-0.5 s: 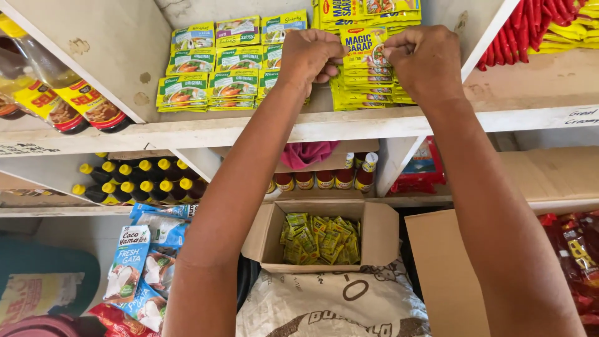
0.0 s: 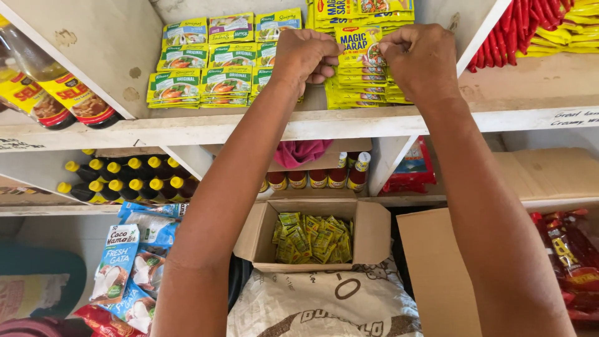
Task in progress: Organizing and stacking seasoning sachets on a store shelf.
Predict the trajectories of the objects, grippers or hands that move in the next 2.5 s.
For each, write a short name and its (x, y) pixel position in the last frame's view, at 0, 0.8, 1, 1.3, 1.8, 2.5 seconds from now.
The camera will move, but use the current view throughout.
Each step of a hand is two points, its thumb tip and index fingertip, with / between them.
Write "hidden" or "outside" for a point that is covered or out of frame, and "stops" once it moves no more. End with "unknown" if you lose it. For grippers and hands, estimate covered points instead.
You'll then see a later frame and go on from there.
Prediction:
left hand: (343, 45)/(335, 47) (317, 55)/(312, 62) (308, 146)/(307, 149) (290, 211)/(290, 215) (295, 249)/(292, 251) (306, 266)/(306, 263)
right hand: (382, 44)/(387, 42) (391, 53)/(393, 39) (338, 133)/(336, 124) (315, 212)/(313, 205) (323, 266)/(319, 262) (319, 270)/(315, 265)

